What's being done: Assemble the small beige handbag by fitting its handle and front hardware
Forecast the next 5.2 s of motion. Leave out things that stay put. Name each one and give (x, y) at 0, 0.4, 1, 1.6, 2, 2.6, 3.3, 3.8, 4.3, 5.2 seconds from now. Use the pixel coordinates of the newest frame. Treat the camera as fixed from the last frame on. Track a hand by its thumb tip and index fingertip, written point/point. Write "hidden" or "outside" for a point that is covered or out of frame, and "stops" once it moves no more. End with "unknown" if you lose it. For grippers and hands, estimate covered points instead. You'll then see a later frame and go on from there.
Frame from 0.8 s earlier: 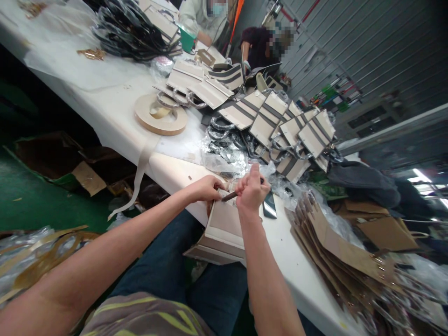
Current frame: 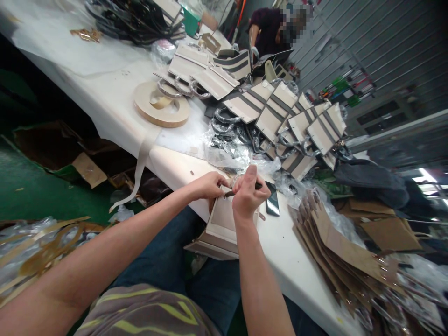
dark flat metal tool: (241, 191) (241, 193) (241, 191) (274, 225) (287, 237) stops
beige tape strip: hidden hidden hidden hidden hidden hidden (251, 264) (252, 320) (252, 298) (254, 300)
left hand: (220, 195)/(231, 192) (221, 195)/(231, 191) (222, 195)/(230, 190) (224, 189)/(228, 182) (178, 215)/(175, 218) (176, 230)/(175, 221) (197, 260)/(195, 240) (180, 274)/(177, 255) (254, 315)/(257, 316) (235, 294)/(234, 296)
right hand: (254, 164)/(245, 186) (265, 168)/(252, 190) (254, 169)/(242, 188) unknown

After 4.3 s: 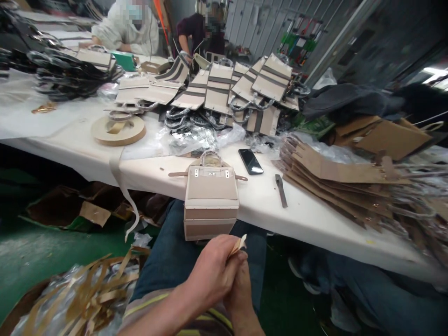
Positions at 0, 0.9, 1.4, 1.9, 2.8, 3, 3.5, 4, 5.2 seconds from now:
beige tape strip: (239, 245) (242, 245) (243, 247) (250, 251) (210, 247) (193, 237) (175, 211) (179, 206) (181, 201)
left hand: (240, 255)/(247, 257) (226, 249)/(230, 253) (226, 248)/(230, 251) (261, 257)/(251, 273) (213, 249)/(202, 270) (195, 238)/(184, 258) (180, 217)/(177, 228) (181, 208)/(169, 224) (175, 204)/(175, 221)
right hand: (229, 249)/(217, 253) (258, 255)/(254, 252) (319, 269)/(311, 279) (308, 270)/(308, 262) (220, 240)/(218, 248) (204, 227)/(202, 234) (191, 199)/(188, 205) (193, 197)/(190, 202) (199, 191)/(197, 196)

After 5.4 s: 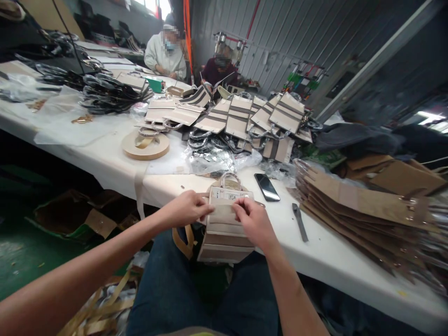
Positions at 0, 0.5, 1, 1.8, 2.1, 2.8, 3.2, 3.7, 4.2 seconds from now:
beige tape strip: (218, 212) (225, 194) (227, 195) (193, 216) (197, 198) (218, 196) (233, 205) (223, 230) (219, 236)
left hand: (216, 208)/(203, 222) (221, 195)/(218, 201) (221, 197)/(216, 200) (224, 197)/(221, 202) (235, 163)/(230, 174) (219, 200)/(216, 215) (235, 208)/(233, 226) (229, 212)/(232, 233) (226, 219)/(231, 202)
right hand: (235, 205)/(233, 209) (238, 195)/(236, 197) (237, 195)/(235, 198) (229, 196)/(230, 200) (230, 198)/(230, 201) (243, 198)/(240, 188) (243, 205)/(237, 202) (246, 207)/(241, 203) (236, 205)/(234, 208)

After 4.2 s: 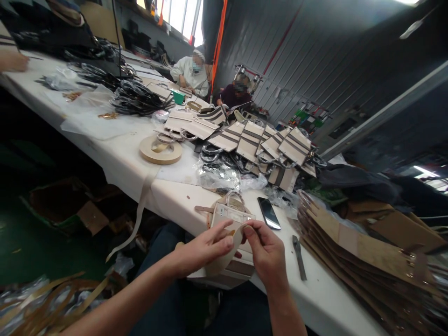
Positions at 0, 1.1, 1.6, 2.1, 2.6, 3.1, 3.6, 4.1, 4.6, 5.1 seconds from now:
beige tape strip: (224, 256) (211, 267) (209, 269) (211, 267) (214, 273) (217, 263) (214, 253) (253, 249) (228, 239) (251, 252)
left hand: (236, 240)/(238, 222) (234, 218)/(232, 230) (232, 219)/(231, 234) (232, 222)/(231, 235) (234, 229)/(237, 245) (226, 226)/(230, 236) (234, 229)/(232, 242) (258, 251)/(256, 273) (231, 249)/(230, 265) (257, 261)/(256, 279)
right hand: (246, 227)/(242, 229) (226, 208)/(224, 211) (224, 209)/(222, 211) (224, 212)/(221, 211) (222, 213)/(219, 212) (222, 213)/(219, 218) (223, 212)/(223, 220) (223, 213)/(223, 221) (220, 233)/(217, 214) (262, 242)/(256, 243)

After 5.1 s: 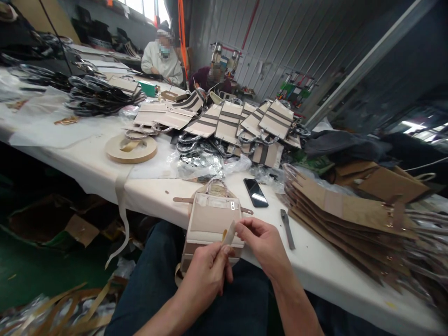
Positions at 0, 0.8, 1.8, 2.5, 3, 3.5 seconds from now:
beige tape strip: (228, 236) (235, 220) (236, 224) (199, 292) (144, 236) (129, 227)
left hand: (232, 244)/(236, 261) (241, 226)/(248, 239) (242, 226)/(247, 233) (264, 242)/(273, 257) (158, 191)/(157, 193) (144, 180)/(144, 184)
right hand: (236, 225)/(234, 226) (236, 200)/(234, 204) (235, 208)/(235, 211) (234, 207)/(235, 214) (233, 195)/(237, 201) (235, 209)/(241, 209)

